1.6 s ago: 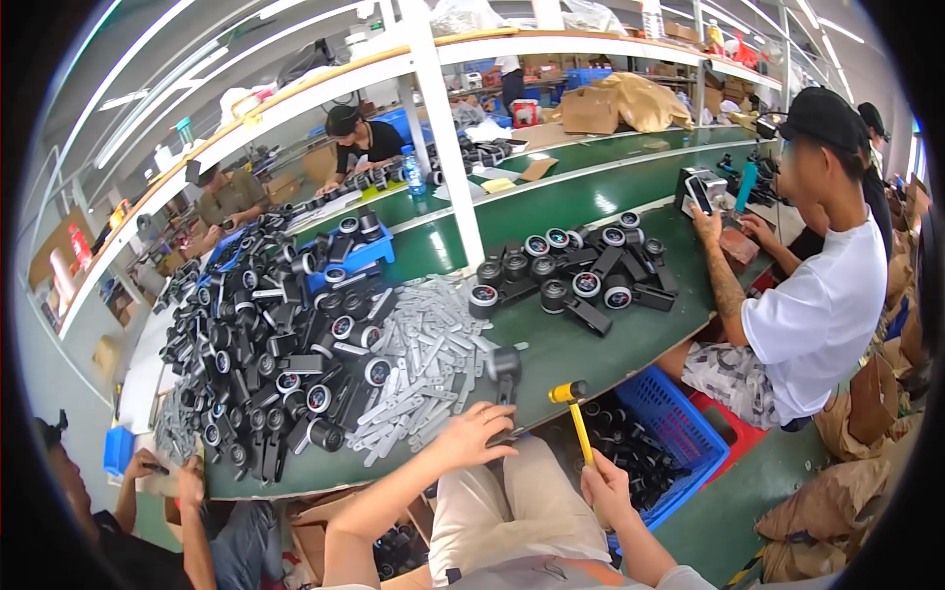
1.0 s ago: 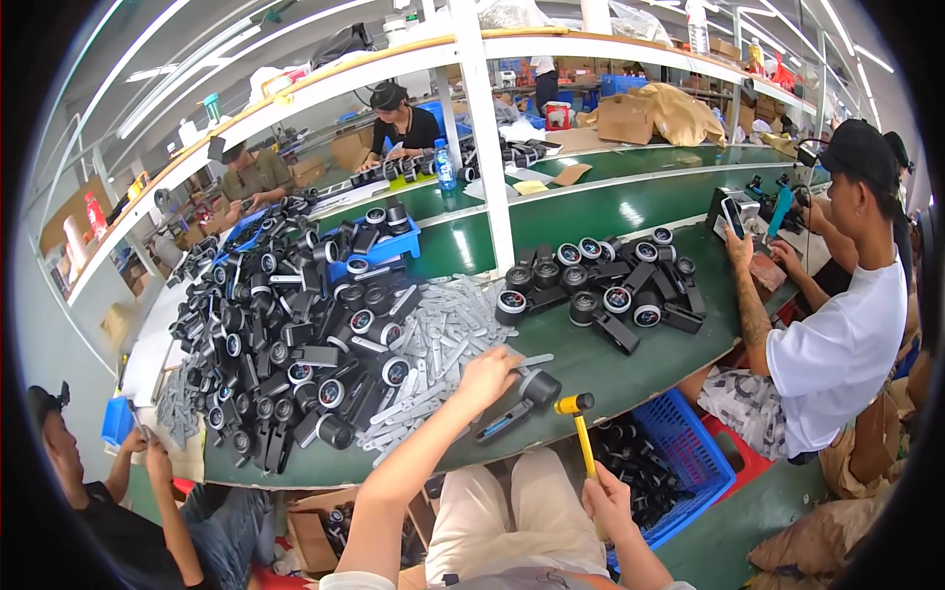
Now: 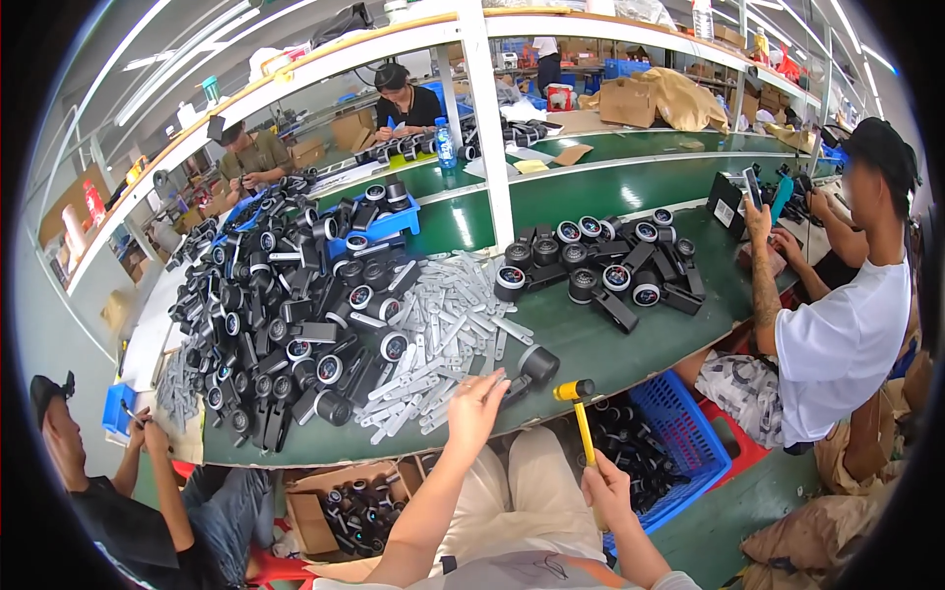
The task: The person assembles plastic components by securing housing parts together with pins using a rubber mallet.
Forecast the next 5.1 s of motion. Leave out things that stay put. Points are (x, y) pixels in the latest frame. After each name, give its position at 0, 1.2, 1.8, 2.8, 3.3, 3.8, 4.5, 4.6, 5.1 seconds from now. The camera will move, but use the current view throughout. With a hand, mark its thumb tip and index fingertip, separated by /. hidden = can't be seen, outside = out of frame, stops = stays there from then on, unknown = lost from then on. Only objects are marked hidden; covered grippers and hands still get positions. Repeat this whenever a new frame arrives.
yellow rubber mallet: (585, 432) (555, 406) (556, 399) (523, 430) (514, 441) (531, 422) (630, 364) (660, 346) (622, 368)
black plastic fan housing: (602, 299) (602, 299) (602, 299) (602, 299) (602, 299) (602, 299) (602, 299) (602, 299) (583, 304)
left hand: (506, 385)/(501, 371) (516, 395)/(512, 385) (513, 391)/(506, 387) (500, 415)/(486, 399) (498, 406)/(484, 390) (500, 407)/(485, 393) (347, 298)/(344, 290) (432, 328)/(432, 319) (592, 330)/(573, 319)
right hand: (585, 472)/(585, 448) (574, 441)/(576, 416) (578, 431)/(576, 406) (550, 464)/(548, 439) (541, 470)/(537, 448) (550, 458)/(547, 437) (629, 405)/(632, 384) (653, 378)/(655, 360) (628, 398)/(625, 387)

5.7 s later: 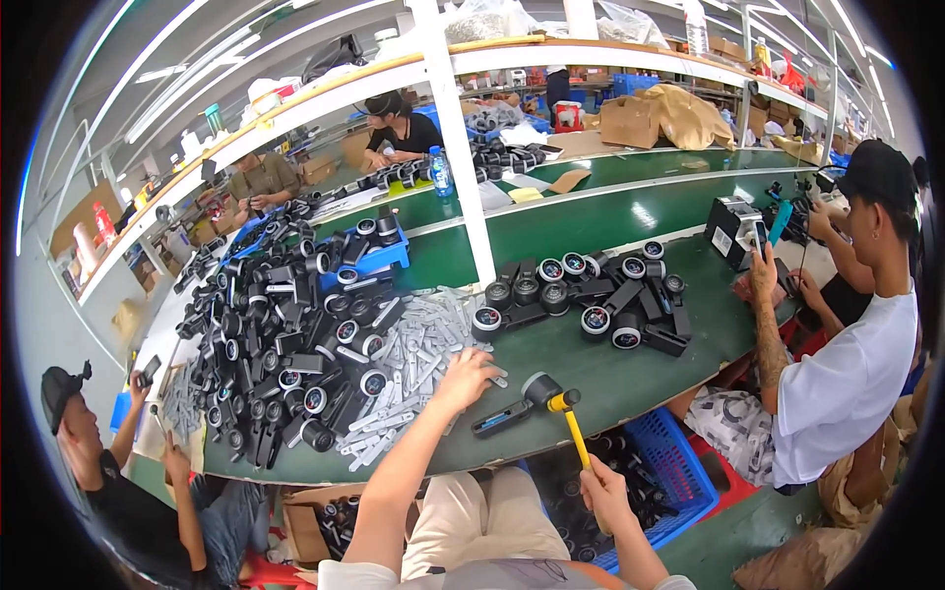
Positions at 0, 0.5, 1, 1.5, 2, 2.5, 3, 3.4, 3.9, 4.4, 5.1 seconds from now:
yellow rubber mallet: (577, 437) (590, 445) (585, 452) (558, 427) (566, 420) (570, 414) (560, 413) (541, 434) (540, 440) (518, 450) (514, 457)
gray plastic strip: (492, 376) (493, 390) (516, 406) (517, 408) (517, 411) (518, 410) (518, 407) (507, 417) (507, 416) (517, 408) (517, 408)
left hand: (490, 384)/(497, 372) (492, 399)/(496, 388) (512, 408)/(511, 397) (515, 413)/(512, 402) (515, 413)/(514, 408) (517, 414)/(515, 408) (517, 409)/(515, 405) (505, 430)/(493, 414) stops
right hand: (583, 474)/(580, 456) (592, 482)/(592, 460) (589, 489)/(587, 467) (569, 464)/(572, 441) (577, 454)/(578, 430) (579, 447)/(580, 425) (577, 449)/(578, 427) (563, 466)/(561, 441) (560, 469)/(559, 447) (542, 482)/(540, 458) (539, 484)/(537, 460)

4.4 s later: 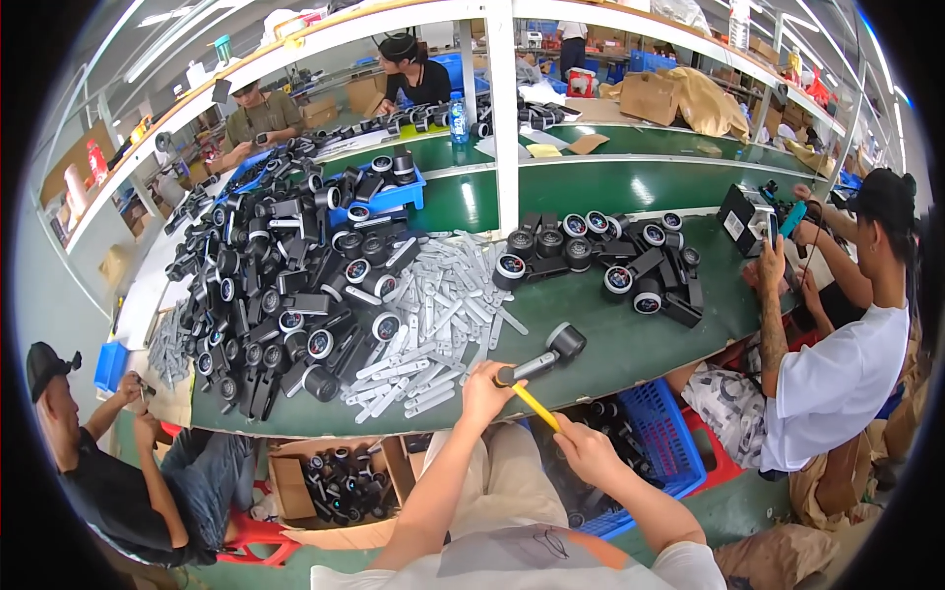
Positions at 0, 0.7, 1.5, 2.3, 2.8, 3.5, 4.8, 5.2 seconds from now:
yellow rubber mallet: (537, 407) (533, 414) (611, 379) (663, 348) (698, 281) (677, 358) (666, 360) (665, 290)
black plastic fan housing: (540, 360) (542, 360) (453, 329) hidden hidden hidden hidden hidden
black plastic fan housing: (669, 307) (669, 307) (669, 307) (642, 331) (601, 367) (533, 332) (495, 335) (495, 335)
black plastic fan housing: (694, 277) (694, 277) (694, 277) (694, 277) (690, 276) (666, 341) (525, 331) (525, 331)
black plastic fan housing: hidden hidden hidden hidden hidden hidden (647, 339) (580, 342)
gray plastic strip: (533, 364) (532, 365) (446, 334) hidden hidden hidden hidden hidden
left hand: (524, 382)/(512, 368) (523, 386)/(512, 371) (442, 358)/(427, 342) (534, 365)/(530, 345) (582, 375)/(584, 355) (529, 338)/(538, 331) (616, 375)/(597, 347) (565, 367)/(564, 337)
right hand: (560, 442)/(559, 417) (557, 444)/(556, 419) (611, 415)/(611, 392) (664, 373)/(665, 372) (676, 301)/(700, 290) (657, 368)/(664, 366) (645, 369)/(652, 373) (640, 315)/(651, 307)

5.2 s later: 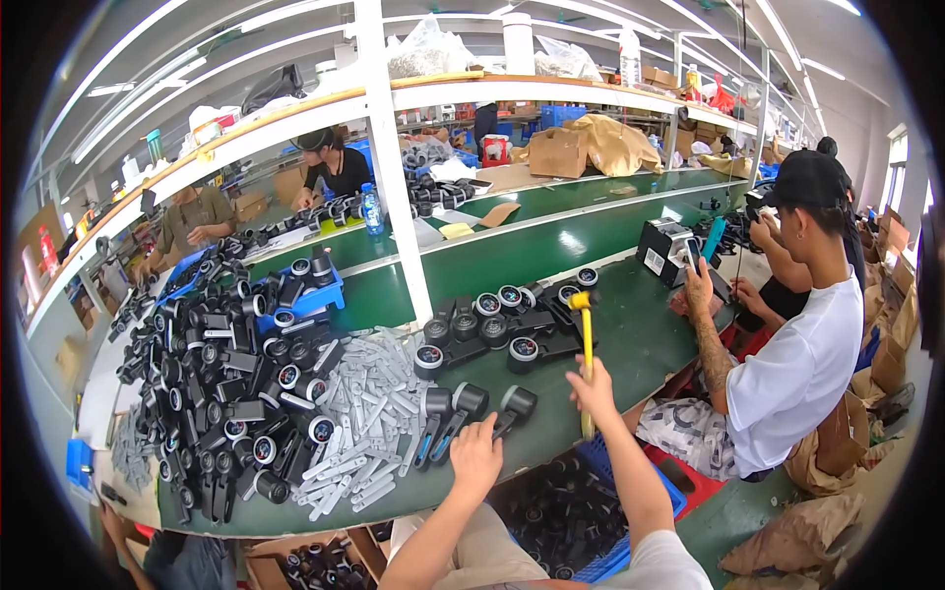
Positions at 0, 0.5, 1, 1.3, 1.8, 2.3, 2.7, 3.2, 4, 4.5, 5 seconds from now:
yellow rubber mallet: (588, 345) (550, 352) (549, 419) (564, 432) (547, 470) (545, 471) (548, 476) (518, 469) (524, 451) (513, 459) (502, 479)
black plastic fan housing: (508, 416) (483, 418) (475, 419) stops
black plastic fan housing: (543, 350) (541, 370) (514, 427) (484, 443) stops
gray plastic strip: hidden hidden hidden hidden (350, 466) (390, 436) (460, 443) (470, 452) (469, 454) stops
left hand: (500, 441)/(493, 414) (470, 441)/(468, 420) (522, 456)/(506, 434) (469, 471)/(462, 449) (369, 473)/(362, 462) (392, 441)/(392, 437) (463, 452)/(462, 442) (466, 458)/(466, 445) (467, 458)/(465, 450) (462, 462)/(457, 454) (458, 474)/(447, 462)
right hand: (567, 375)/(577, 365) (553, 385)/(568, 369) (527, 449)/(538, 447) (535, 461)/(549, 461) (523, 507)/(538, 502) (524, 508)/(539, 504) (533, 515)/(546, 513) (528, 504)/(526, 494) (544, 488)/(543, 462) (539, 494)/(534, 468) (533, 506)/(526, 479)

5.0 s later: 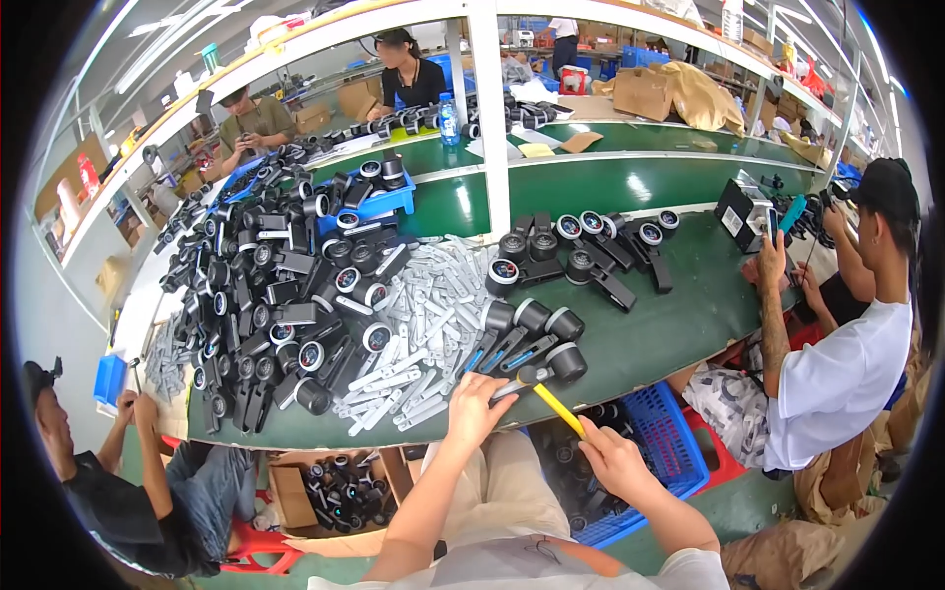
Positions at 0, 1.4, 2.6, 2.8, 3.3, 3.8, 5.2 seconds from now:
yellow rubber mallet: (560, 410) (549, 409) (569, 397) (591, 390) (578, 385) (585, 406) (576, 409)
black plastic fan housing: (540, 375) (541, 369) (539, 370) (537, 374) (259, 226) hidden hidden
gray plastic strip: (523, 382) (531, 374) (522, 376) (526, 379) (253, 234) hidden hidden
left hand: (512, 396)/(504, 382) (513, 394)/(503, 376) (511, 394)/(503, 377) (515, 395)/(508, 377) (239, 259)/(234, 253) (452, 342)/(450, 331) (480, 382)/(482, 371)
right hand: (583, 444)/(584, 414) (571, 444)/(572, 417) (583, 434)/(585, 408) (599, 428)/(606, 403) (584, 426)/(585, 400) (590, 447)/(595, 422) (582, 451)/(585, 426)

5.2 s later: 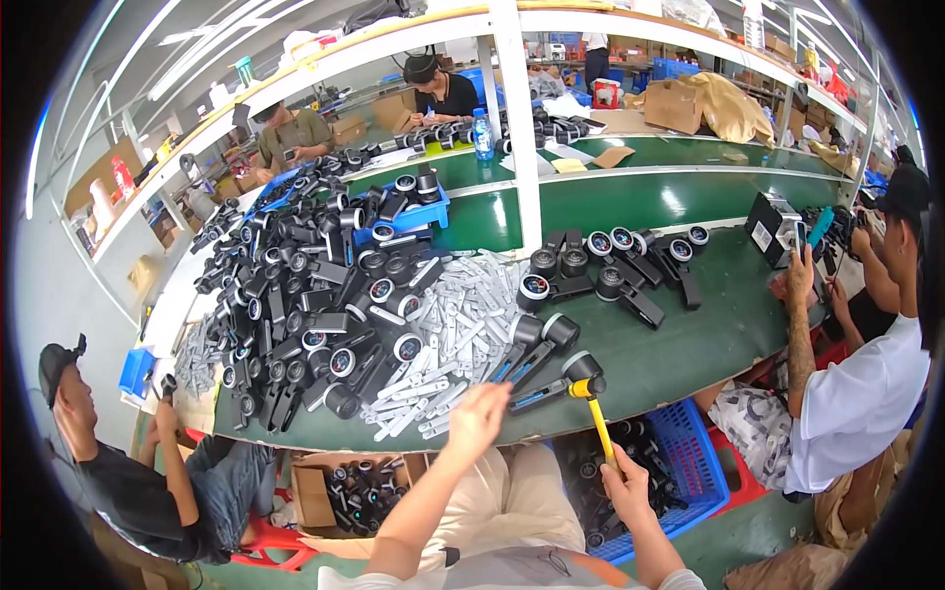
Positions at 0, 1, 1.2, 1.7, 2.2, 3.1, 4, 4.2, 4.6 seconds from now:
yellow rubber mallet: (600, 428) (600, 432) (604, 435) (603, 433) (602, 420) (601, 412) (610, 371) (596, 334) (574, 363)
gray plastic strip: (501, 388) (536, 381) (546, 383) (549, 388) stops
left hand: (505, 397)/(508, 387) (527, 389)/(531, 376) (541, 388)/(544, 379) (542, 392)/(547, 380) (553, 402)/(554, 384) (548, 395)/(548, 384) (542, 397)/(537, 393) (546, 394)/(543, 389) (541, 395)/(544, 382)
right hand: (602, 469)/(608, 445) (601, 473)/(608, 449) (603, 475)/(610, 451) (603, 474)/(610, 451) (606, 459)/(613, 434) (616, 452)/(620, 426) (614, 415)/(620, 397) (601, 370)/(609, 354) (589, 395)/(597, 378)

